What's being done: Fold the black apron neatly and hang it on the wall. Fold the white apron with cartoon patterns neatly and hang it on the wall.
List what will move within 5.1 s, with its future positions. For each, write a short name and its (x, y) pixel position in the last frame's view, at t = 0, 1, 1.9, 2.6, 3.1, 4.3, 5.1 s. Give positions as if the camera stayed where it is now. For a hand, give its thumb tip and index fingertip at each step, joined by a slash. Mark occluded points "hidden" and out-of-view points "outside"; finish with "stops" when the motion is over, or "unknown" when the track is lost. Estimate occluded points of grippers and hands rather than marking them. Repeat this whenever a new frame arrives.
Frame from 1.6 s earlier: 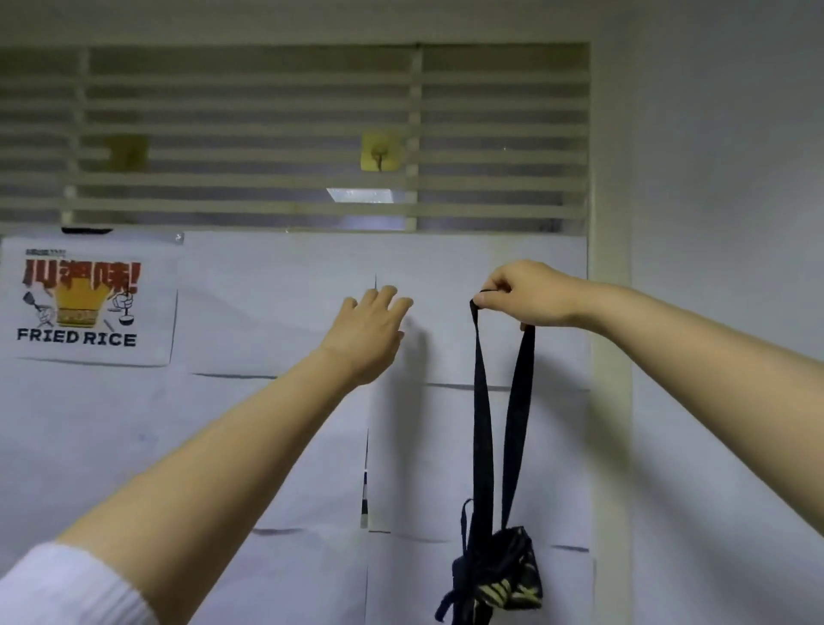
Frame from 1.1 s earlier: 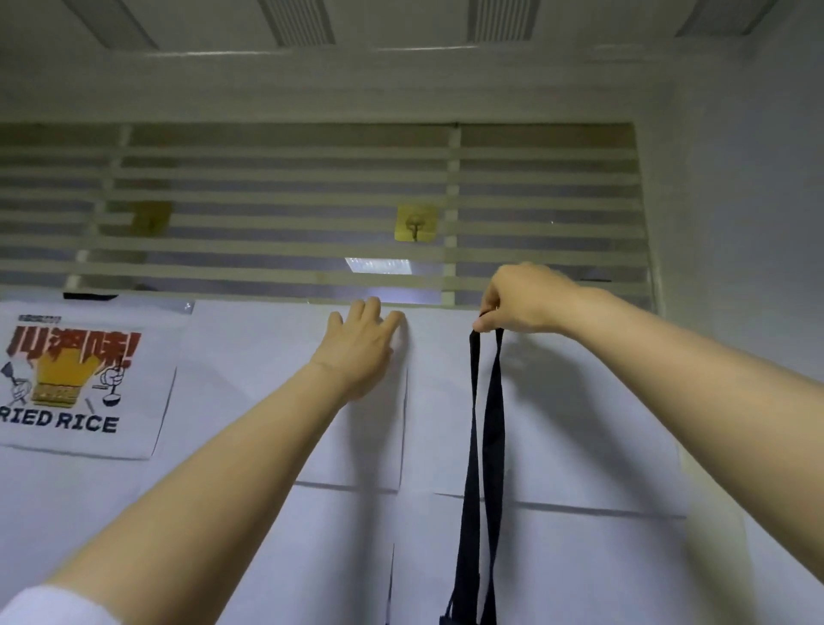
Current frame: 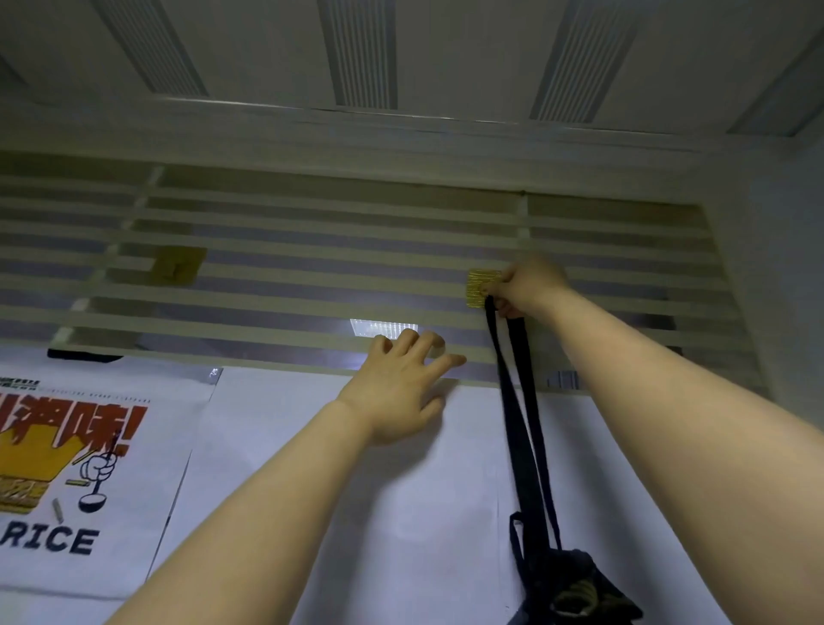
black apron: (566, 586) outside outside hidden hidden hidden hidden
left hand: (441, 390)/(463, 349) (398, 515)/(402, 465) unknown
right hand: (486, 288)/(496, 297) (552, 528)/(541, 470) outside unknown

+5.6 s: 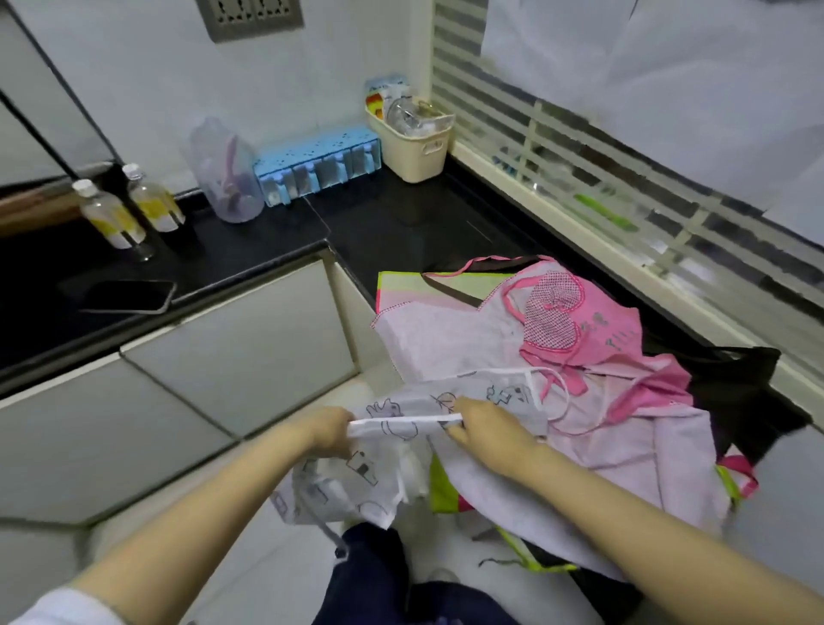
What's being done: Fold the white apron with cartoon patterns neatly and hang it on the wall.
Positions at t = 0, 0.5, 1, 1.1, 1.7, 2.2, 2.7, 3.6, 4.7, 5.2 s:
white apron with cartoon patterns: (393, 445) (226, 503) (231, 419) (242, 485) (250, 484) (370, 376) (522, 359) (484, 346) (512, 315) (520, 342)
left hand: (350, 452)/(353, 437) (254, 389)/(254, 379) (148, 346)/(175, 330) (173, 454)/(174, 471) (200, 395)/(188, 395) (324, 221)/(330, 228) (547, 219)/(562, 225) (476, 273)/(500, 257) (516, 219)/(543, 207) (486, 376)/(522, 351)
right hand: (450, 420)/(454, 421) (376, 399)/(384, 402) (365, 393)/(354, 387) (375, 431)/(378, 434) (413, 410)/(395, 391) (573, 305)/(590, 313) (716, 328)/(715, 318) (557, 303)/(582, 295) (656, 286)/(659, 263) (522, 391)/(554, 367)

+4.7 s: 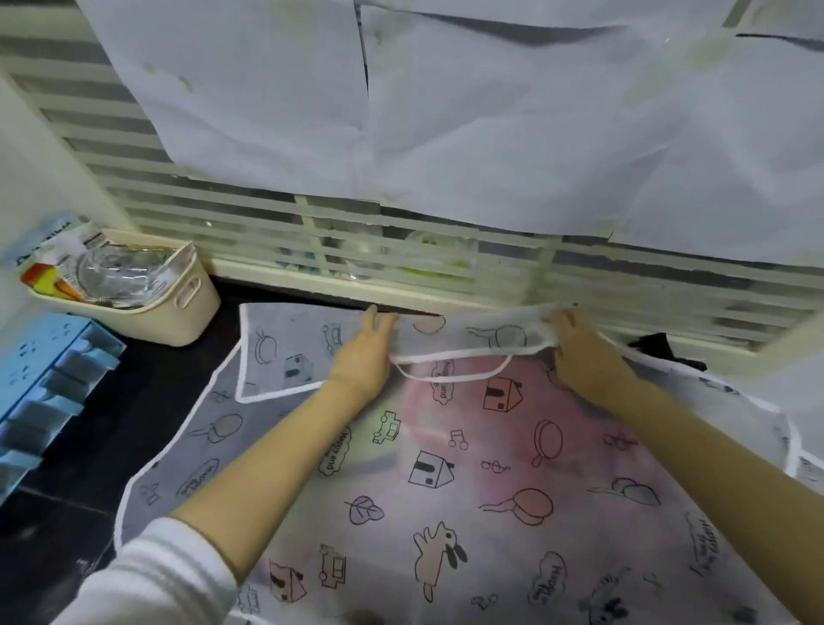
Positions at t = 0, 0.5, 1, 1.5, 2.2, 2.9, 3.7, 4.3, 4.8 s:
white apron with cartoon patterns: (457, 483) (476, 488) (505, 504) (504, 518) (521, 559) (457, 554) (454, 546) (467, 410) (454, 422)
left hand: (373, 354)/(391, 318) (478, 570)/(482, 490) (470, 519)/(483, 465) (491, 545)/(482, 480) (428, 409)/(442, 385) outside/(458, 605) (434, 445)/(440, 409) (440, 342)/(447, 311) (481, 537)/(495, 507)
right hand: (564, 353)/(545, 322) (533, 568)/(524, 486) (590, 499)/(570, 455) (556, 389)/(550, 357) (603, 437)/(544, 416) outside/(540, 616) (583, 475)/(593, 452) (619, 346)/(620, 300) (564, 513)/(549, 476)

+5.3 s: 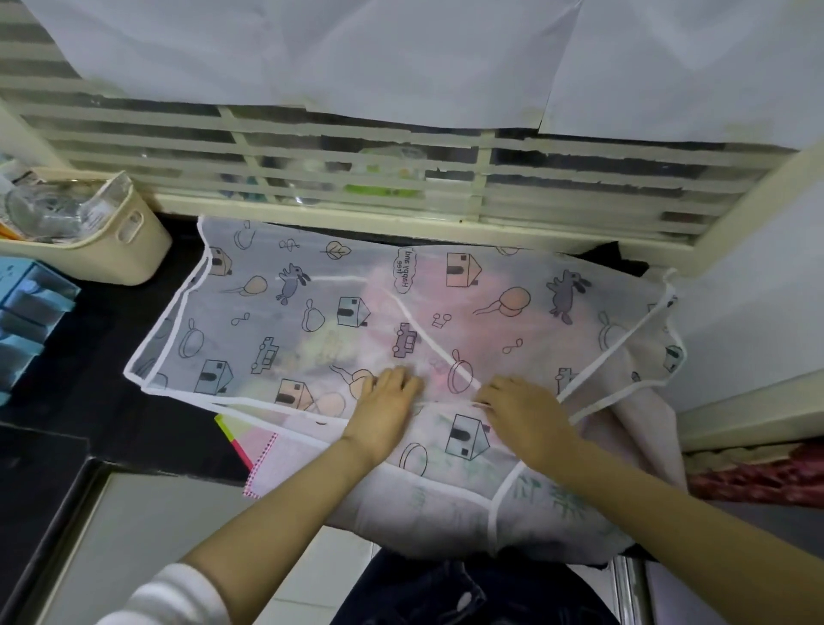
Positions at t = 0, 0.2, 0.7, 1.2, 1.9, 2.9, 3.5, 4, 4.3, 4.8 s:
white apron with cartoon patterns: (399, 345) (387, 350) (385, 350) (390, 351) (386, 364) (389, 361) (388, 358) (389, 358) (388, 361) (405, 408)
left hand: (396, 401)/(418, 376) (374, 429)/(402, 411) (397, 473)/(407, 420) (431, 484)/(448, 430) (426, 476)/(444, 423) (430, 476)/(447, 421) (430, 476)/(447, 426) (425, 467)/(447, 426) (418, 451)/(445, 424) (519, 521)/(512, 483)
right hand: (482, 404)/(473, 395) (481, 448)/(450, 428) (472, 516)/(474, 468) (510, 477)/(532, 456) (478, 476)/(503, 522) (529, 582)/(532, 565) (499, 495)/(509, 493) (518, 542)/(516, 543) (494, 471)/(503, 493) (596, 493)/(605, 497)

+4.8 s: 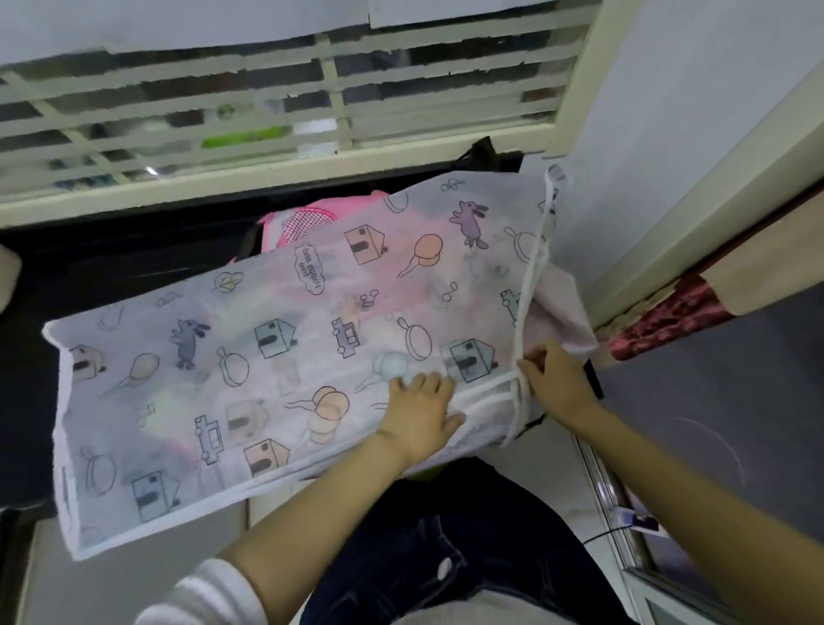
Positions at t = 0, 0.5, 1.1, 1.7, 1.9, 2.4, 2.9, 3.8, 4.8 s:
white apron with cartoon patterns: (328, 345) (336, 341) (338, 354) (339, 357) (349, 349) (372, 335) (369, 340) (359, 345) (307, 380)
left hand: (460, 409)/(448, 381) (416, 424)/(440, 384) (434, 440)/(447, 412) (435, 456)/(438, 422) (442, 432)/(455, 406) (476, 407)/(486, 385) (359, 412)/(334, 375) (113, 420)/(110, 434) (213, 391)/(184, 333)
right hand: (518, 361)/(526, 361) (507, 361)/(517, 347) (505, 386)/(515, 391) (502, 360)/(529, 371) (504, 331)/(519, 332) (512, 319)/(486, 297) (458, 335)/(412, 302) (283, 370)/(285, 342) (299, 316)/(293, 280)

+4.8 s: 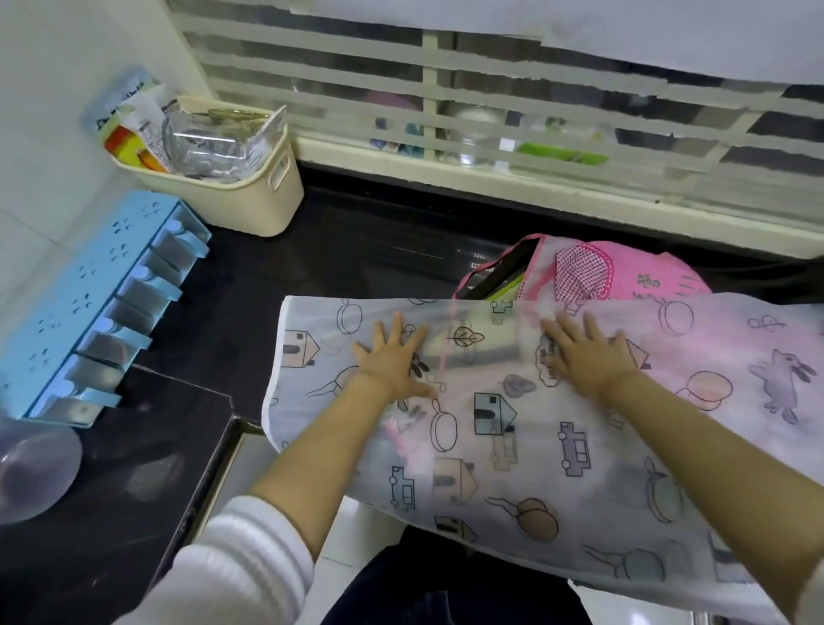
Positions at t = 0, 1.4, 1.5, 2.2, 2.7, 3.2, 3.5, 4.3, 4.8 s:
white apron with cartoon patterns: (541, 432) (603, 430) (596, 426) (612, 429) (601, 431) (601, 431) (578, 430) (585, 445) (583, 440)
left hand: (436, 393)/(425, 321) (760, 364)/(743, 324) (747, 375)/(730, 332) (741, 388)/(715, 341) (693, 345)/(679, 318) (726, 446)/(723, 424) (679, 540)/(673, 507) (627, 585)/(645, 540) (619, 571)/(641, 547)
right hand: (544, 356)/(547, 315) outside/(818, 312) outside/(809, 311) outside/(821, 290) (757, 348)/(747, 316) (808, 488)/(782, 449) outside/(730, 568) (770, 608)/(732, 557) (766, 610)/(713, 546)

